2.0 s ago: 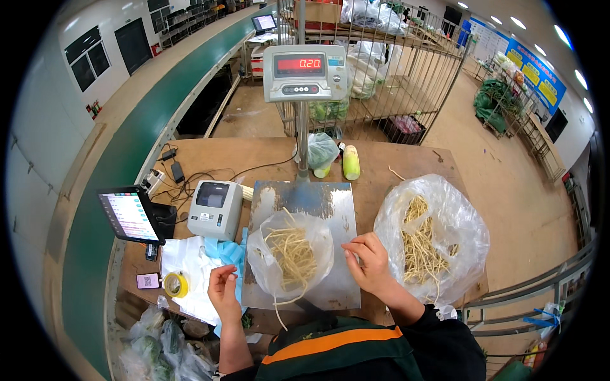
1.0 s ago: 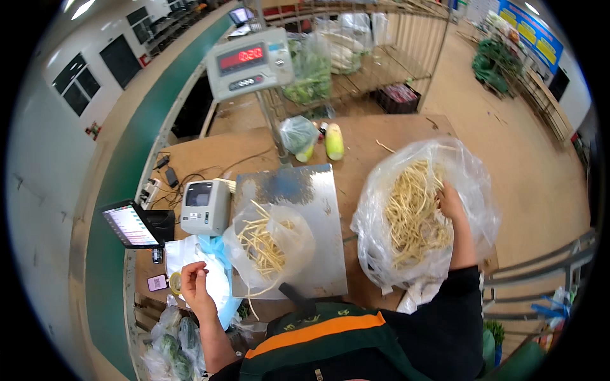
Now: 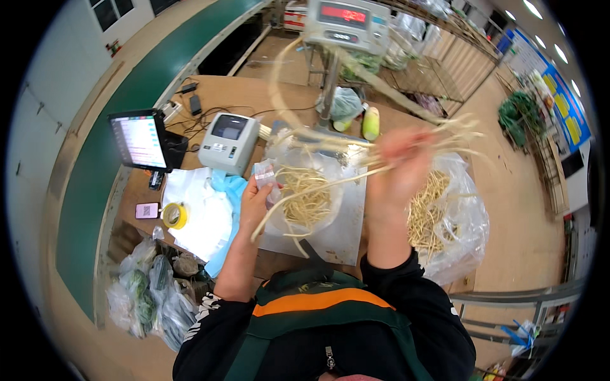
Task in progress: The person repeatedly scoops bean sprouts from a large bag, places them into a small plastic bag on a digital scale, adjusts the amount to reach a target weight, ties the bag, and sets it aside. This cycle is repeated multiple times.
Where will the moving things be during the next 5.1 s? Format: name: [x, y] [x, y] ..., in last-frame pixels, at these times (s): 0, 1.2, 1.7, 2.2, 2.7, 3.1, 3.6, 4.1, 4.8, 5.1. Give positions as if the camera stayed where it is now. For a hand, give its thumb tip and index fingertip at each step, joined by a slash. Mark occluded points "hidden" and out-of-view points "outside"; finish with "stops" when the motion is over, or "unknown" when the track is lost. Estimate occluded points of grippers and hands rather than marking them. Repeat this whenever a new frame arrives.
small clear plastic bag: [303, 193] [299, 201] [285, 197] [305, 199] [304, 203] [305, 188] [306, 191] [306, 189] [311, 190] [312, 190]
long loose sprout strands: hidden [265, 151] [268, 167] [439, 144] hidden hidden hidden hidden hidden hidden
left hand: [270, 185]/[272, 172] [269, 155]/[266, 158] [274, 181]/[279, 177] [279, 217]/[265, 196] [294, 236]/[299, 232] [266, 214]/[264, 207] [253, 218]/[243, 202] [324, 180]/[327, 165] [297, 206]/[306, 188] [284, 219]/[290, 210]
right hand: [433, 134]/[413, 144] [318, 203]/[319, 192] [300, 197]/[301, 169] [461, 141]/[453, 138] [297, 218]/[294, 216] [300, 196]/[304, 194] [359, 189]/[375, 183] [356, 181]/[355, 182] [425, 240]/[432, 243] [428, 249]/[428, 253]

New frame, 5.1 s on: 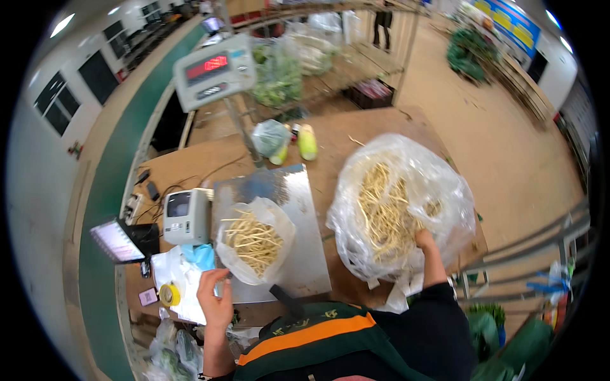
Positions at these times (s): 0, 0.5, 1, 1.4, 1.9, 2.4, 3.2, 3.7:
small clear plastic bag: [255, 241] [255, 241] [255, 241] [255, 241] [261, 246] [251, 246] [253, 242] [241, 259]
small handful of sprouts: [415, 229] [395, 172] [285, 239] [275, 238] [257, 245] hidden hidden hidden
left hand: [226, 283]/[226, 274] [271, 279]/[255, 256] [287, 254]/[277, 215] [258, 277]/[228, 240] [235, 275]/[232, 274] [227, 275]/[229, 273] [243, 277]/[234, 273] [229, 267]/[232, 267]
right hand: [412, 234]/[415, 237] [443, 190]/[445, 194] [302, 242]/[292, 221] [276, 246]/[273, 236] [263, 250]/[259, 244] [257, 247]/[255, 235] [281, 231]/[284, 224] [240, 239]/[237, 236]

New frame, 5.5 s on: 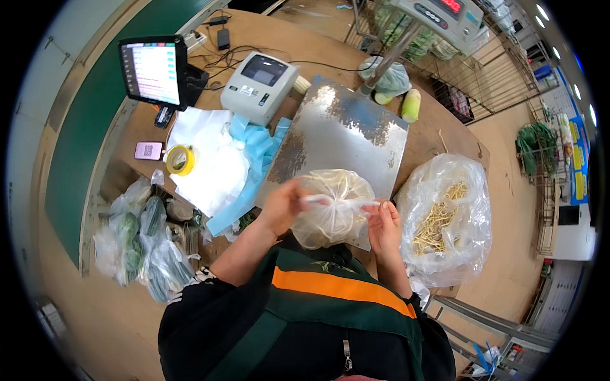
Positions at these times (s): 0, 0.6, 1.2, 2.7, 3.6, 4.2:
small clear plastic bag: [332, 209] [266, 221] [171, 222] [182, 215] [182, 215] hidden
small clear plastic bag: hidden hidden hidden [296, 195] [349, 201] [356, 189]
left hand: [304, 182]/[309, 194] [215, 216]/[218, 217] [157, 238]/[154, 238] [261, 167]/[259, 173] [314, 180]/[321, 181] [313, 167]/[324, 151]
right hand: [381, 205]/[374, 205] [274, 228]/[277, 225] [252, 149]/[255, 141] [324, 183]/[321, 181] [368, 213]/[370, 210] [401, 214]/[415, 201]

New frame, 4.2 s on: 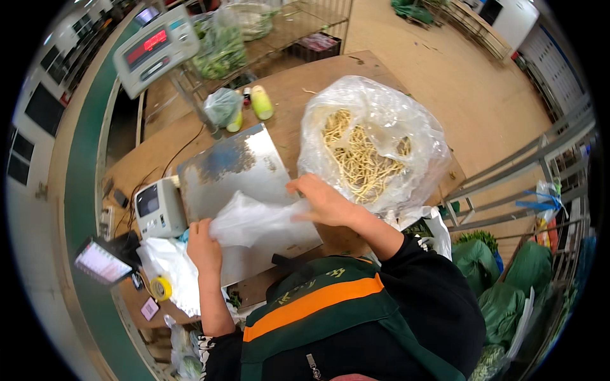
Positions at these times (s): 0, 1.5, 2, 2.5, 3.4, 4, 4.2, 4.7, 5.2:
small clear plastic bag: [257, 219] [261, 206] [261, 206] [261, 206] [261, 206] [275, 219] [261, 212] [253, 211] [226, 207]
large bunch of sprouts: hidden [388, 111] [358, 111] [353, 88] [370, 151] [335, 190] [260, 240] [264, 201] [226, 205]
left hand: [215, 236]/[208, 221] [402, 139]/[377, 89] [375, 117]/[361, 100] [339, 70]/[329, 59] [391, 174]/[376, 136] [246, 236]/[238, 235] [231, 219]/[236, 216] [263, 261]/[258, 255] [183, 237]/[181, 229]
right hand: [302, 202]/[300, 182] [391, 120]/[386, 96] [377, 131]/[370, 104] [391, 159]/[389, 144] [381, 159]/[369, 147] [348, 209]/[333, 180] [282, 242]/[262, 228] [252, 190]/[249, 184] [226, 189]/[245, 176]

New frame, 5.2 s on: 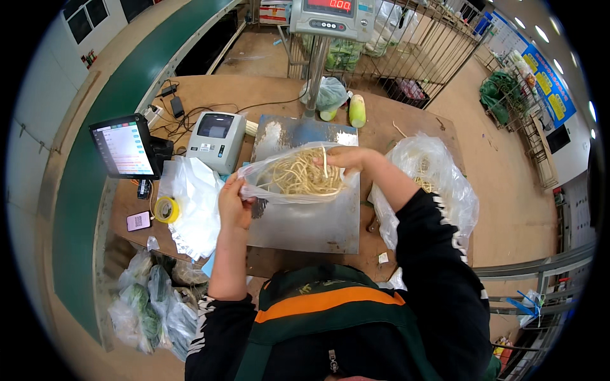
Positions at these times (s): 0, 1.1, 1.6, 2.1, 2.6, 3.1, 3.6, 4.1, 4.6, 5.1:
small clear plastic bag: [295, 175] [312, 168] [322, 169] [308, 209] [306, 207] [309, 206] [309, 209] [303, 205] [307, 211] [298, 209]
large bunch of sprouts: [303, 173] [315, 170] hidden hidden hidden hidden hidden hidden hidden hidden
small handful of sprouts: hidden hidden hidden hidden hidden [420, 206] [488, 180] [416, 161] [315, 203] [296, 190]
left hand: [246, 177]/[249, 168] [284, 186]/[267, 181] [322, 179]/[323, 170] [296, 201]/[309, 205] [262, 236]/[267, 224] [260, 230]/[253, 221] [271, 218]/[259, 210] [279, 217]/[272, 200] [286, 223]/[285, 205] [278, 227]/[275, 209]
right hand: [312, 160]/[323, 160] [357, 149]/[367, 146] [351, 172]/[335, 157] [337, 217]/[335, 200] [412, 190]/[414, 187] [417, 208]/[420, 207] [492, 184]/[488, 194] [451, 154]/[436, 163] [337, 233]/[336, 230] [301, 230]/[294, 205]

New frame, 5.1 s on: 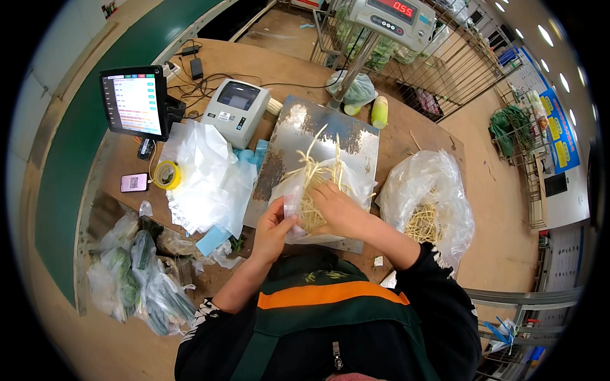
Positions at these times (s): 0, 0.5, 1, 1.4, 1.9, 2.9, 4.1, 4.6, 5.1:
small clear plastic bag: [322, 202] [322, 201] [318, 197] [320, 199] [344, 196] [330, 208] [310, 218] [309, 220] [297, 227]
short loose sprout strands: hidden [296, 153] [296, 153] [296, 149] [303, 106] hidden hidden hidden hidden
left hand: [296, 216]/[295, 197] [311, 222]/[311, 208] [320, 224]/[321, 222] [291, 156]/[283, 150] [316, 133]/[314, 133] [310, 213]/[302, 203] [298, 212]/[298, 214] [272, 202]/[273, 214] [285, 199]/[286, 201]
right hand: [316, 223]/[314, 196] [314, 144]/[328, 142] [300, 219]/[296, 207] [339, 186]/[338, 176] [393, 197]/[399, 194] [392, 200]/[384, 194] [346, 222]/[350, 226] [348, 221]/[355, 226] [338, 229]/[347, 230]

